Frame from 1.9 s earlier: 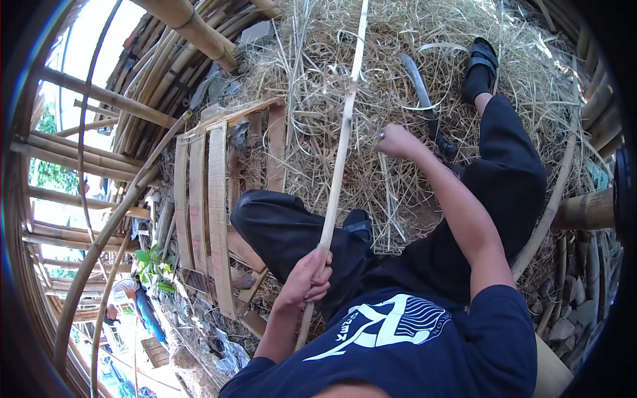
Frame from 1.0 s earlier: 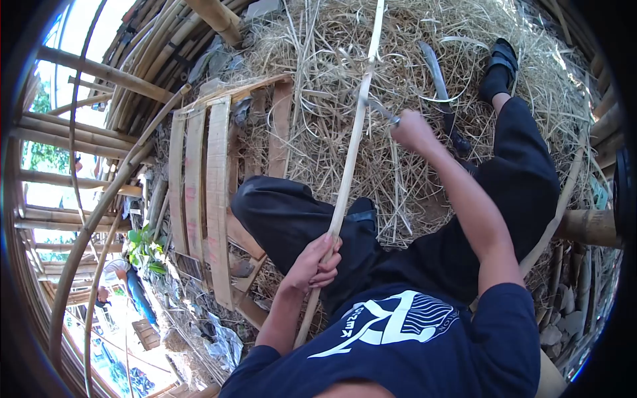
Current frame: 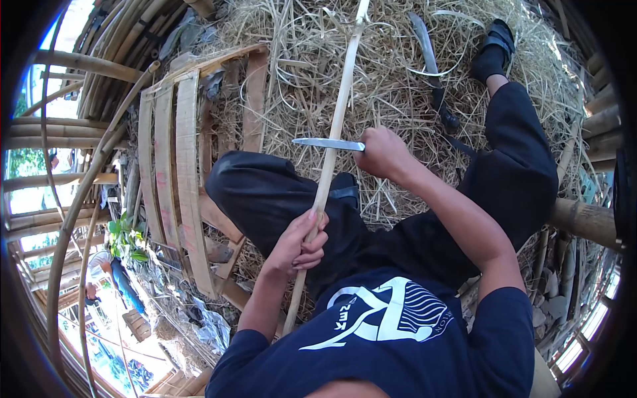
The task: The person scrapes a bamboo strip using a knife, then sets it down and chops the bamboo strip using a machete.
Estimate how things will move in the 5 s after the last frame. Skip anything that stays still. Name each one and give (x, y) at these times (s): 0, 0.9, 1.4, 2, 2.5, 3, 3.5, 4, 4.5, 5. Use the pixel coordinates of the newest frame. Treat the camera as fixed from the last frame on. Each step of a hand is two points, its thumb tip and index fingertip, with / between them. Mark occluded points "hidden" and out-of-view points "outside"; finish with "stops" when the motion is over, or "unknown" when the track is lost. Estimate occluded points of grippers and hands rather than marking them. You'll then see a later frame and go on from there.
long bamboo strip: (334, 139) (349, 125) (345, 130) (334, 130) (340, 127) (334, 131) (335, 135) (339, 130) stops
small knife: (346, 145) (390, 54) (366, 101) (351, 88) (372, 66) (347, 108) (352, 92) (372, 67) (347, 96) (366, 56)
left hand: (311, 210)/(322, 228) (323, 219)/(331, 235) (321, 216)/(329, 233) (322, 205)/(329, 221) (322, 222)/(329, 238) (326, 213)/(320, 220) (327, 220)/(319, 224) (330, 222)/(320, 226) (329, 214)/(321, 221) (329, 222)/(321, 226)
right hand: (365, 153)/(370, 151) (406, 63)/(408, 60) (386, 112)/(387, 109) (367, 93)/(373, 89) (379, 91)/(385, 94) (371, 118)/(375, 117) (370, 98)/(373, 94) (381, 71)/(387, 69) (366, 108)/(369, 105) (378, 65)/(383, 66)

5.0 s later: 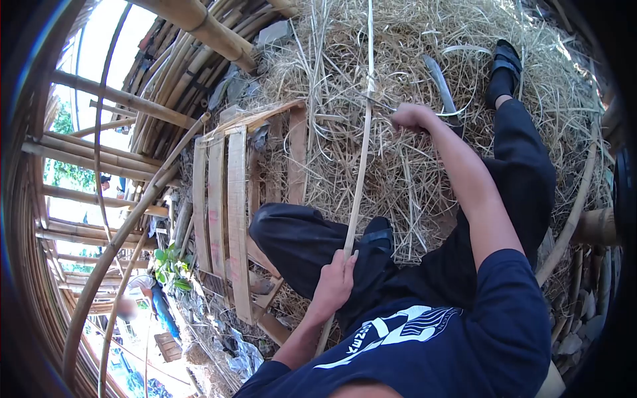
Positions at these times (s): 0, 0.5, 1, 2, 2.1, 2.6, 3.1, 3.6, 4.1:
long bamboo strip: (360, 177) (347, 178) (328, 168) (307, 197) (307, 197) (281, 185) (164, 219) (122, 229) (63, 234)
small knife: (386, 107) (410, 157) (420, 209) stops
machete with black handle: (449, 103) (449, 103) (448, 102) (439, 106) (439, 106) (443, 108) (440, 108) (441, 62) (420, 76)
left hand: (355, 257)/(349, 260) (335, 243)/(342, 253) (323, 243)/(322, 247) (342, 293)/(337, 296) (323, 286)/(318, 291) (236, 274)/(228, 257) (119, 371)/(107, 350) unknown
right hand: (399, 113)/(404, 114) (419, 178)/(428, 174) (452, 146)/(463, 137) (442, 139)/(455, 141) (441, 134)/(449, 138) (444, 146)/(457, 139) (440, 149)/(451, 143) (431, 134)/(439, 127) (420, 133)/(425, 138)

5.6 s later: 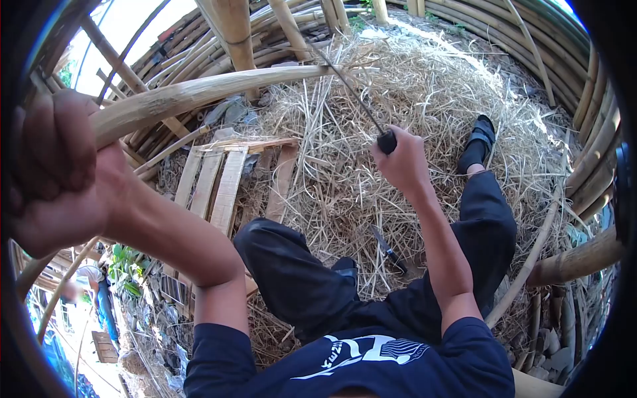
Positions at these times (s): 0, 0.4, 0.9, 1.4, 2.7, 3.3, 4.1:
long bamboo strip: (199, 92) (220, 96) (206, 100) (212, 93) (208, 89) (219, 77) (183, 52)
machete with black handle: (354, 97) (371, 100) (359, 112) (321, 93) (337, 111) (358, 93) (349, 102)
right hand: (376, 144)/(383, 145) (386, 142)/(393, 143) (368, 145)/(375, 148) (358, 148)/(367, 150) (358, 149)/(363, 153) (353, 154)/(359, 162) (366, 162)/(370, 163)

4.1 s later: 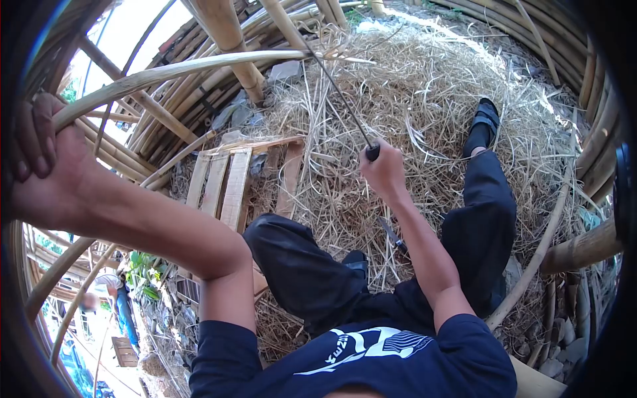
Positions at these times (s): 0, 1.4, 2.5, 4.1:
long bamboo strip: (164, 73) (193, 80) (214, 89) (220, 105)
machete with black handle: (340, 96) (293, 98) (338, 84) (333, 112)
right hand: (363, 153)/(368, 155) (344, 150)/(349, 153) (351, 146)/(353, 149) (351, 149)/(355, 151)

